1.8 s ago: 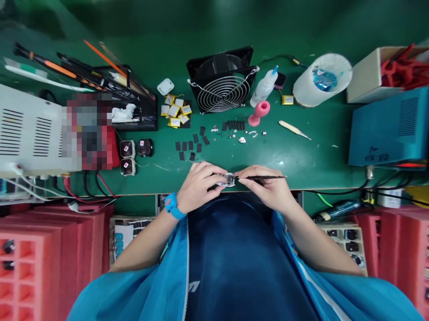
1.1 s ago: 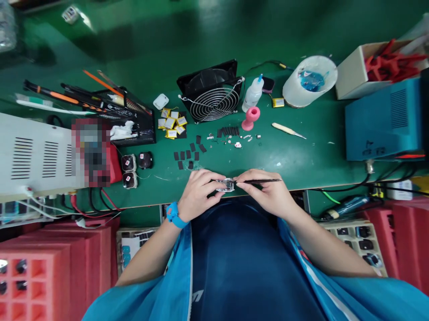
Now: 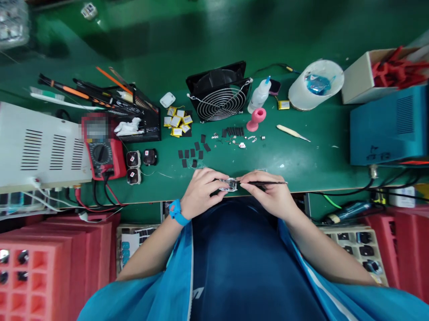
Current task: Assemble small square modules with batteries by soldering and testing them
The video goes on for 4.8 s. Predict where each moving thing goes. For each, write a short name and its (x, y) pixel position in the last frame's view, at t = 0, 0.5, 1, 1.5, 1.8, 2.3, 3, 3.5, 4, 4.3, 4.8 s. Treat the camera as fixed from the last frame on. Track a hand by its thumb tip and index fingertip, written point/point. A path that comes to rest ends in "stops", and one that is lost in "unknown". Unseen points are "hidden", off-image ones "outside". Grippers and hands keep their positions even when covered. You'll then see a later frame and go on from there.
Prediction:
black tweezers: (263, 183) (262, 176) (262, 179) (271, 179) (263, 191) (251, 199) (251, 199) (254, 197) (259, 192) stops
left hand: (227, 189)/(229, 188) (227, 189)/(229, 188) (227, 189)/(230, 188) (225, 188)/(234, 178) (219, 191)/(222, 185) (221, 190)/(221, 190) stops
right hand: (242, 184)/(239, 186) (242, 182)/(241, 183) (243, 179)/(240, 181) (252, 179)/(250, 178) (249, 191)/(245, 191) (237, 198)/(232, 200) (234, 197)/(227, 198) stops

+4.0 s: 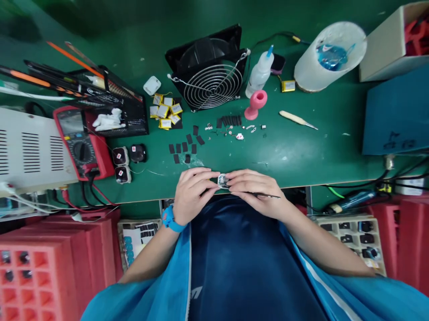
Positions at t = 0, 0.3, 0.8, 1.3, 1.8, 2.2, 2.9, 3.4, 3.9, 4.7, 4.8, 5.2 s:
small white square module: (225, 181) (224, 181) (224, 182) (224, 182) (224, 183) (227, 181) (235, 191) (250, 214) (248, 214) (245, 212) stops
black tweezers: (258, 194) (257, 195) (256, 196) (256, 194) (257, 197) (265, 182) (278, 161) stops
left hand: (219, 186)/(218, 187) (218, 186)/(218, 188) (218, 186)/(218, 188) (219, 186)/(219, 188) (219, 187)/(218, 189) (218, 186)/(217, 188) (230, 197)/(236, 187) (241, 222)/(246, 219) (240, 223)/(243, 223) (236, 222)/(241, 226) (235, 222)/(241, 226) (235, 222)/(231, 229)
right hand: (234, 195)/(226, 197) (234, 196)/(226, 199) (233, 195)/(225, 197) (233, 194)/(226, 197) (234, 196)/(227, 198) (246, 182)/(244, 183) (254, 193)/(253, 176) (252, 233)/(252, 199) (250, 234)/(254, 194) (248, 235)/(248, 193) stops

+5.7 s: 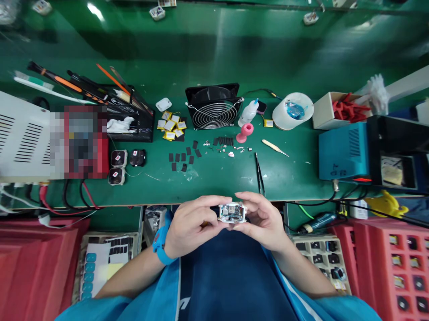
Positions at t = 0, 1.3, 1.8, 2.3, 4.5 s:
small white square module: (232, 212) (213, 189) stops
left hand: (226, 221)/(218, 228) (209, 195)/(206, 195) (209, 194)/(199, 202) (211, 195)/(205, 197) (195, 188)/(196, 188)
right hand: (233, 233)/(235, 197) (251, 175)/(260, 177) (258, 172)/(262, 179) (254, 174)/(258, 180) (320, 161)/(320, 148)

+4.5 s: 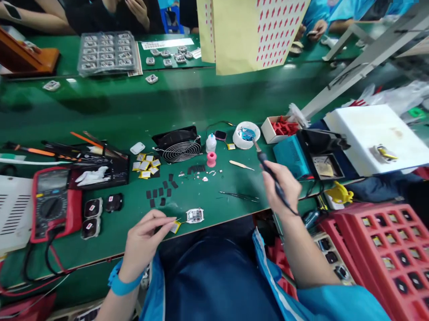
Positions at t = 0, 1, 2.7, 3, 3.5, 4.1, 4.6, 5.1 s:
black tweezers: (239, 196) (239, 196) (239, 196) (235, 197) (202, 231) (149, 224) (166, 228) (169, 232)
soldering iron: (269, 172) (240, 222) (247, 202) (246, 184) (223, 202) (224, 200) (216, 209) (213, 216)
left hand: (173, 222)/(175, 221) (182, 225)/(183, 229) (150, 220)/(153, 214) (183, 225)/(187, 220) (196, 234)/(196, 225) (162, 217)/(164, 214) (187, 223)/(184, 221) (187, 224)/(186, 222)
right hand: (269, 174)/(266, 164) (228, 228)/(230, 222) (240, 207)/(236, 200) (231, 201)/(233, 205) (210, 230)/(213, 239) (211, 221)/(215, 225) (206, 232)/(207, 236) (204, 235)/(204, 240)

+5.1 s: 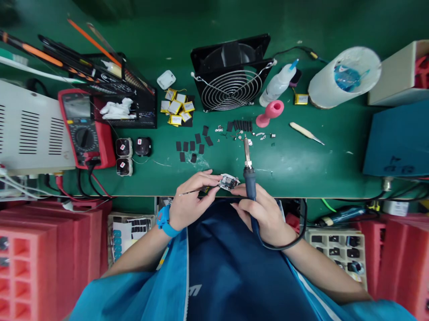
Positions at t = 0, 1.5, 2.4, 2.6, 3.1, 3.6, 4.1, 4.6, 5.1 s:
black tweezers: (196, 190) (198, 194) (198, 193) (198, 193) (196, 191) (192, 195) (199, 198) (196, 197) (193, 195)
soldering iron: (251, 187) (286, 210) (283, 210) (283, 210) (290, 208) (253, 197) (245, 195) (244, 193) (233, 188)
right hand: (236, 205)/(237, 211) (255, 206)/(263, 199) (253, 205)/(260, 202) (254, 206)/(260, 202) (263, 205)/(271, 201) (241, 211)/(236, 213) (233, 213)/(233, 214) (231, 212)/(230, 211) (223, 210)/(220, 206)

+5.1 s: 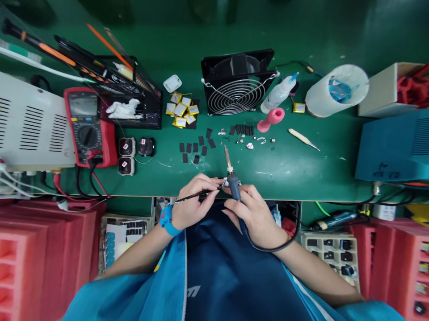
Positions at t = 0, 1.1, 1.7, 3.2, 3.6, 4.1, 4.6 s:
small white square module: (227, 184) (228, 184) (229, 186) (228, 184) (231, 182) (237, 176) (238, 175)
black tweezers: (196, 195) (202, 199) (201, 201) (189, 194) (208, 209) (218, 185) (218, 188)
soldering iron: (235, 189) (239, 190) (308, 214) hidden (243, 186) (259, 177) (258, 177)
left hand: (216, 191)/(218, 191) (219, 192)/(222, 195) (218, 194)/(220, 198) (210, 188)/(209, 191) (230, 201)/(232, 201) (226, 192)/(223, 182) (224, 188)/(223, 188)
right hand: (224, 210)/(222, 207) (228, 207)/(225, 206) (280, 213)/(290, 197) unknown

